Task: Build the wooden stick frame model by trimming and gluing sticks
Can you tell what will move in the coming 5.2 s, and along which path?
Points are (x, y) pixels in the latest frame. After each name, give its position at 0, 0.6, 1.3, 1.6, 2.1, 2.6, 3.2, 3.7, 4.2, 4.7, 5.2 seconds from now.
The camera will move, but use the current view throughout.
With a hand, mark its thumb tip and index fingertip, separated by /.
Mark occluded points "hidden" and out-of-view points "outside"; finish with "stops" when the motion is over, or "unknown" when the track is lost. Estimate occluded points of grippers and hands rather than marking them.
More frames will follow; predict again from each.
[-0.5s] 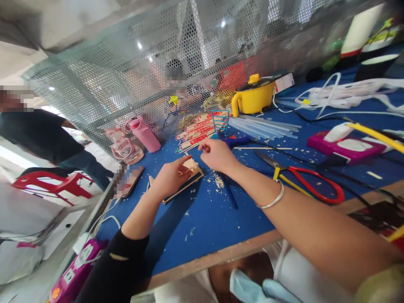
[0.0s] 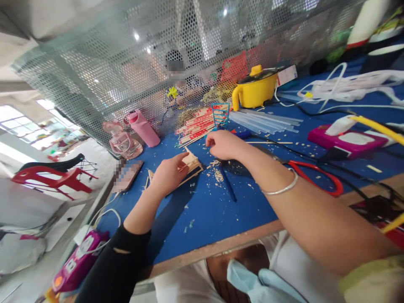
left hand: (187, 168)/(189, 155) (182, 171)/(185, 157) (187, 166)/(183, 143) (185, 166)/(184, 146) (187, 165)/(188, 149) (190, 163)/(190, 144) (191, 164)/(188, 146) (188, 165)/(188, 146) (188, 164)/(184, 143) (188, 165)/(184, 143) (188, 165)/(186, 146)
right hand: (214, 152)/(206, 151) (203, 166)/(201, 169) (192, 164)/(188, 164) (192, 158)/(190, 160) (201, 162)/(194, 155) (201, 166)/(192, 162) (197, 161)/(193, 160) (196, 164)/(187, 164) (196, 160)/(187, 160) (203, 149)/(197, 146) (202, 158)/(197, 154)

